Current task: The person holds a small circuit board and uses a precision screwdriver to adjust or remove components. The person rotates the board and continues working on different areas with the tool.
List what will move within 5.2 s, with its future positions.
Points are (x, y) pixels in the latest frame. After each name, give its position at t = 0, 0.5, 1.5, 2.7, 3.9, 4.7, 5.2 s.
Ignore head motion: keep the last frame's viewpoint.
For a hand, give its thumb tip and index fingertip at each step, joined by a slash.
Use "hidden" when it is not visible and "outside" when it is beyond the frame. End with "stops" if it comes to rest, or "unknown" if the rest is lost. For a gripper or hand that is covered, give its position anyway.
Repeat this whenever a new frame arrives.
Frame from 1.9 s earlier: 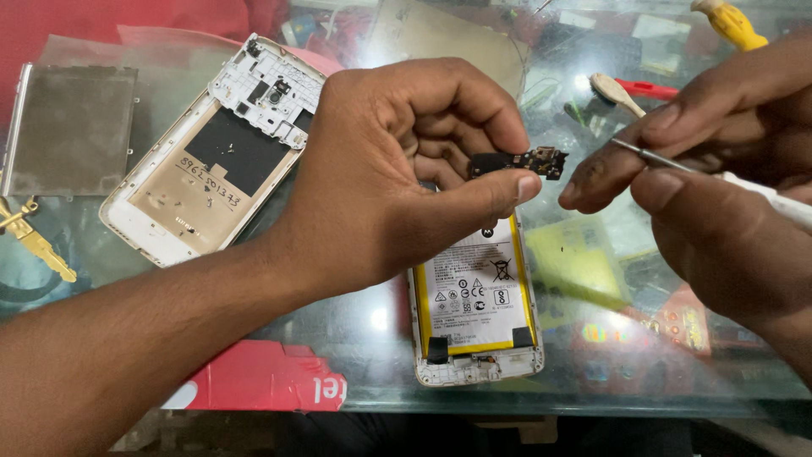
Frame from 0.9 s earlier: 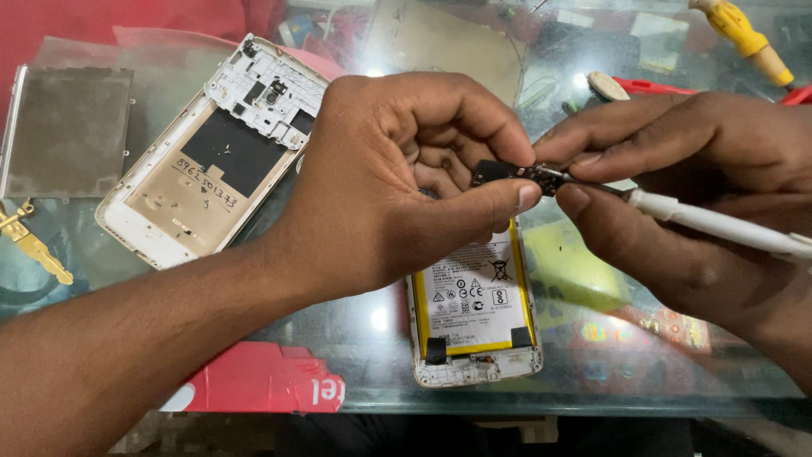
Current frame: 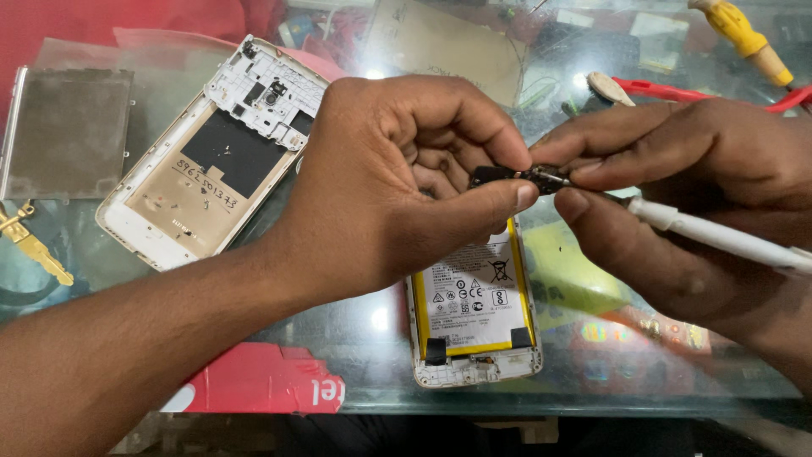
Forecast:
left hand: (521, 195)/(514, 168) (525, 199)/(516, 173) (522, 198)/(513, 176) (518, 199)/(511, 176) (519, 202)/(512, 179) (523, 198)/(500, 183) (524, 202)/(501, 186)
right hand: (569, 195)/(600, 166) (573, 190)/(605, 165) (574, 200)/(589, 178) (573, 195)/(593, 173) (574, 200)/(594, 187) (569, 192)/(593, 182) (562, 186)/(589, 170)

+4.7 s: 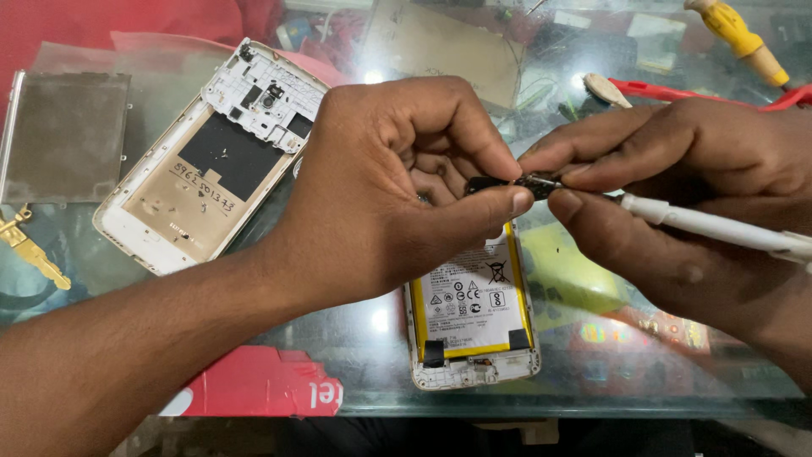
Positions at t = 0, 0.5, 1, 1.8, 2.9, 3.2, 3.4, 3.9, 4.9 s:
right hand: (566, 191)/(589, 181) (559, 185)/(586, 168) (571, 192)/(596, 178) (570, 199)/(590, 185) (579, 197)/(599, 188) (576, 196)/(597, 186) (581, 197)/(601, 188) (563, 191)/(587, 177) (566, 204)/(587, 191)

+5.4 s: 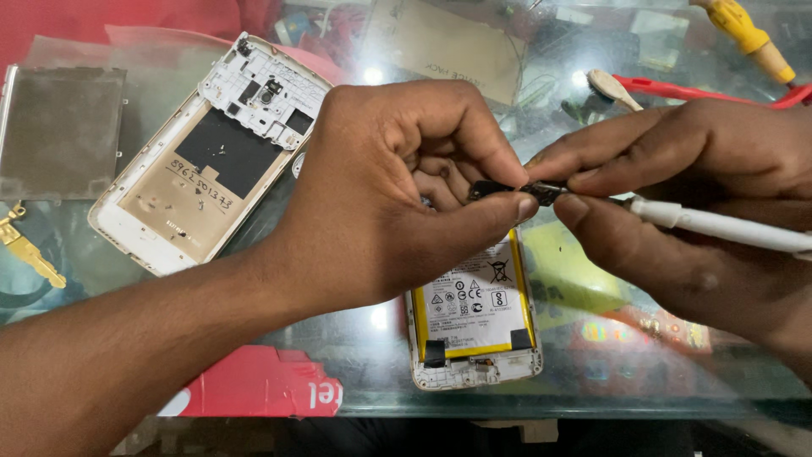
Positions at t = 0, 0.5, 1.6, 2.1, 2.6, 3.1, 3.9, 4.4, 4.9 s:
white precision screwdriver: (698, 221) (697, 223) (697, 220) (694, 223) (703, 217) (700, 217) (705, 218) (701, 216) (715, 215)
right hand: (571, 199)/(595, 185) (578, 206)/(596, 194) (583, 201)/(599, 191) (581, 203)/(598, 194) (579, 185)/(599, 182) (581, 200)/(603, 195) (577, 205)/(583, 202) (589, 208)/(610, 204) (579, 200)/(598, 189)

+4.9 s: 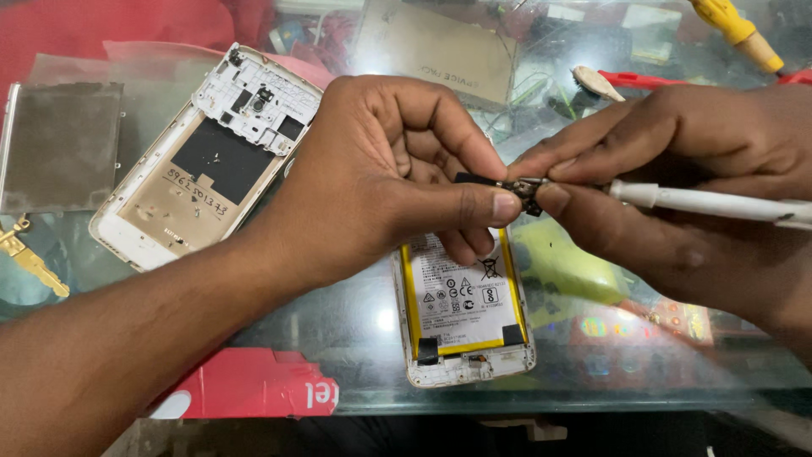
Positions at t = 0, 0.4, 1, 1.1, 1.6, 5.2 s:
small black circuit board: (505, 189) (503, 187) (505, 187) (505, 188) (506, 191) (289, 265)
left hand: (506, 203)/(486, 184) (505, 201)/(487, 183) (507, 204)/(486, 185) (507, 206)/(489, 187) (505, 205)/(489, 186) (294, 282)/(260, 262)
right hand: (556, 190)/(572, 179) (550, 195)/(554, 178) (566, 200)/(585, 195) (566, 200)/(587, 192) (552, 188)/(577, 178) unknown

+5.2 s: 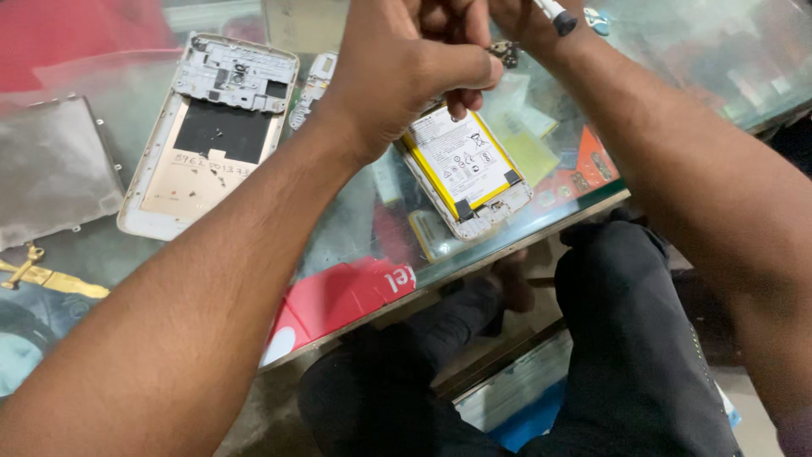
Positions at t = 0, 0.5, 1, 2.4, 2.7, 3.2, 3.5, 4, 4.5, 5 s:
small black circuit board: (496, 53) (513, 59) (499, 15) (509, 8) (507, 8) (504, 6) (507, 5) (506, 4) outside outside
left hand: (494, 71)/(472, 66) (513, 71)/(494, 48) (503, 27)/(503, 1) (516, 9)/(513, 3) (515, 10)/(509, 6) (516, 5)/(500, 8) (518, 5)/(505, 10) (515, 3)/(503, 8) outside (494, 5)/outside

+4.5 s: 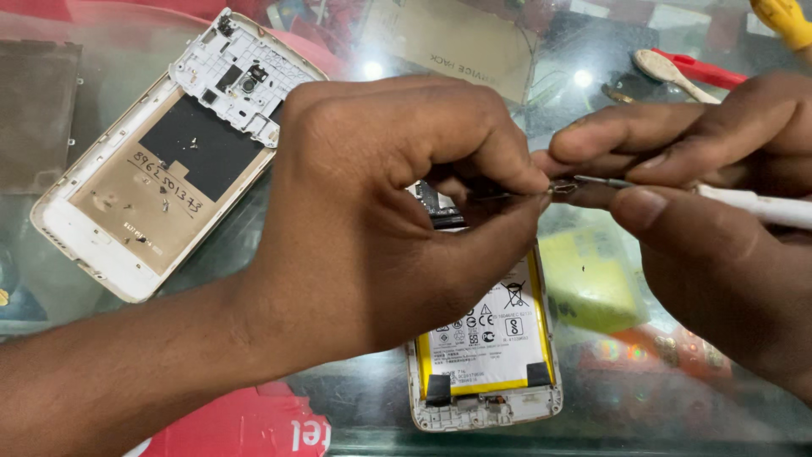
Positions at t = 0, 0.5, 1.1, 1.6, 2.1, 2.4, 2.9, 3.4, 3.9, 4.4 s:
small black circuit board: (533, 189) (536, 192) (564, 170) (545, 178) (542, 174) (541, 179) (543, 182) (537, 184) stops
white precision screwdriver: (746, 204) (735, 203) (763, 185) (752, 186) (757, 190) (752, 198) (749, 197) (744, 204) (749, 201) (742, 211)
left hand: (537, 189)/(520, 188) (514, 194)/(511, 193) (549, 199)/(571, 153) (542, 198)/(556, 161) (550, 194)/(552, 157) (554, 203)/(556, 161) (549, 204)/(554, 167) (542, 203)/(552, 167) (540, 202)/(552, 170) (532, 204)/(549, 168)
right hand: (640, 203)/(665, 159) (628, 204)/(656, 164) (627, 176)/(679, 143) (614, 167)/(662, 147) (628, 192)/(645, 181) (618, 201)/(638, 190) (614, 198)/(634, 197) (616, 207)/(636, 210) (619, 206)/(640, 210) (616, 218)/(635, 221)

